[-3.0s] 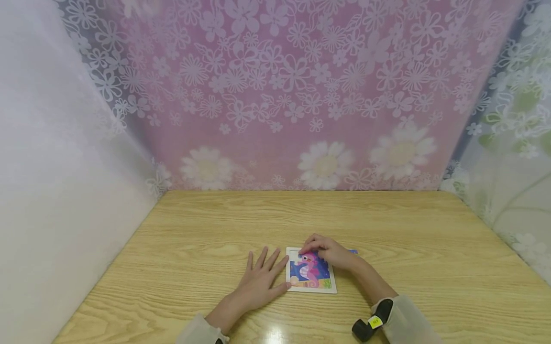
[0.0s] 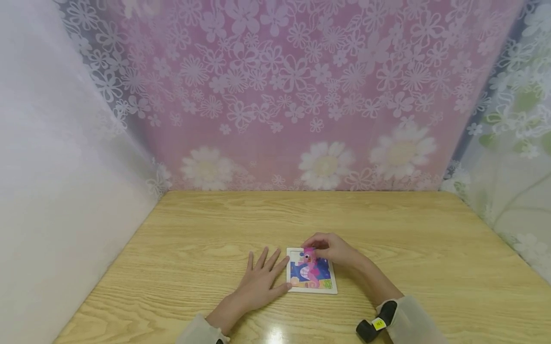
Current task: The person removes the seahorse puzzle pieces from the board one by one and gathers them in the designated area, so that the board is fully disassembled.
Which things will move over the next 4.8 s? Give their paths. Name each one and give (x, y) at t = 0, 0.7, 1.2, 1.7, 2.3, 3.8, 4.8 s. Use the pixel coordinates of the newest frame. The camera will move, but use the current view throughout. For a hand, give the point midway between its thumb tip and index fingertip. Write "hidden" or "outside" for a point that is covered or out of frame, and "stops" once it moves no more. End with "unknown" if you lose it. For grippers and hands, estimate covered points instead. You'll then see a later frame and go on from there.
pink seahorse head puzzle piece: (309, 255) (333, 248) (351, 247) (365, 248) (377, 251) stops
right hand: (312, 249) (335, 243) (353, 241) (367, 242) (379, 245) (381, 250) (380, 250)

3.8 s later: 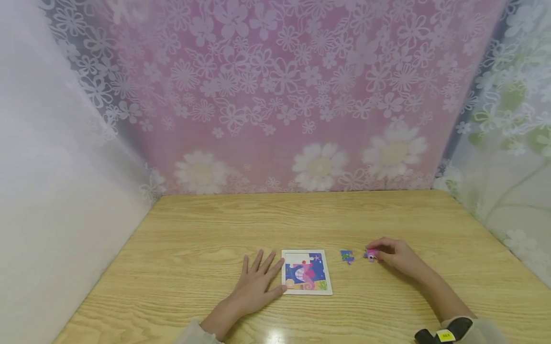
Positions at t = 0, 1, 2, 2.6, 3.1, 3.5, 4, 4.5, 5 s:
right hand: (374, 249) (373, 249) (374, 250) (374, 250) (375, 249) (375, 245) (352, 245) (329, 247) (314, 252)

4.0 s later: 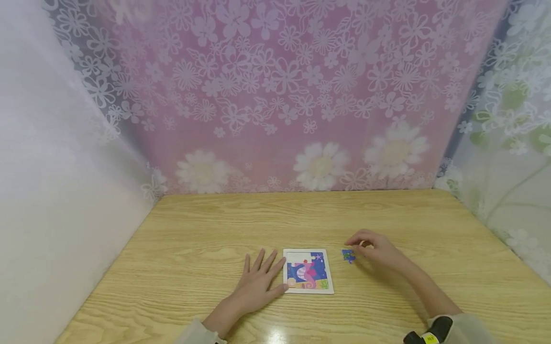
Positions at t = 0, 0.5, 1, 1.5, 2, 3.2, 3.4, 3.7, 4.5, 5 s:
right hand: (354, 245) (330, 246) (316, 251) (318, 256) (319, 261) (320, 262) (320, 262) (319, 256) (321, 250) (325, 244)

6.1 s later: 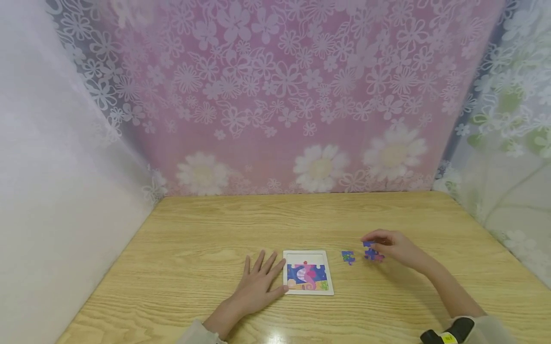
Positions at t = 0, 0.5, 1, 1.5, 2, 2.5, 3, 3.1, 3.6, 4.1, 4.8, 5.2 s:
dark blue corner puzzle piece with star: (369, 249) (389, 249) (398, 249) (400, 253) stops
right hand: (371, 242) (388, 241) (397, 241) (400, 244) (401, 247) (401, 247) (401, 248) (401, 248) (400, 249) (401, 249) (402, 248) (398, 240)

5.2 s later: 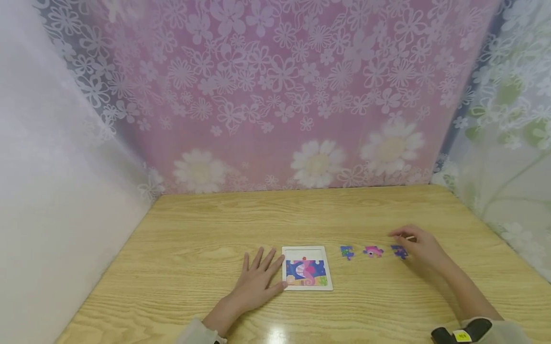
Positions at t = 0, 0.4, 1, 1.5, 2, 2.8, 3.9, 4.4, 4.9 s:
right hand: (396, 235) (376, 232) (340, 238) (310, 244) (294, 251) (296, 258) stops

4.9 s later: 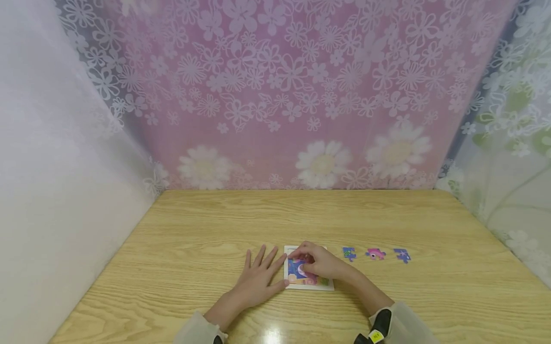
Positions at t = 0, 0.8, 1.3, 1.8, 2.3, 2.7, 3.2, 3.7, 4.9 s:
blue puzzle piece with pale fin: (295, 268) (295, 265) (295, 265) (300, 261) (323, 257) (339, 259) (352, 263) (355, 270) (355, 272)
right hand: (300, 261) (300, 259) (301, 258) (305, 254) (327, 251) (342, 252) (355, 257) (358, 262) (357, 266)

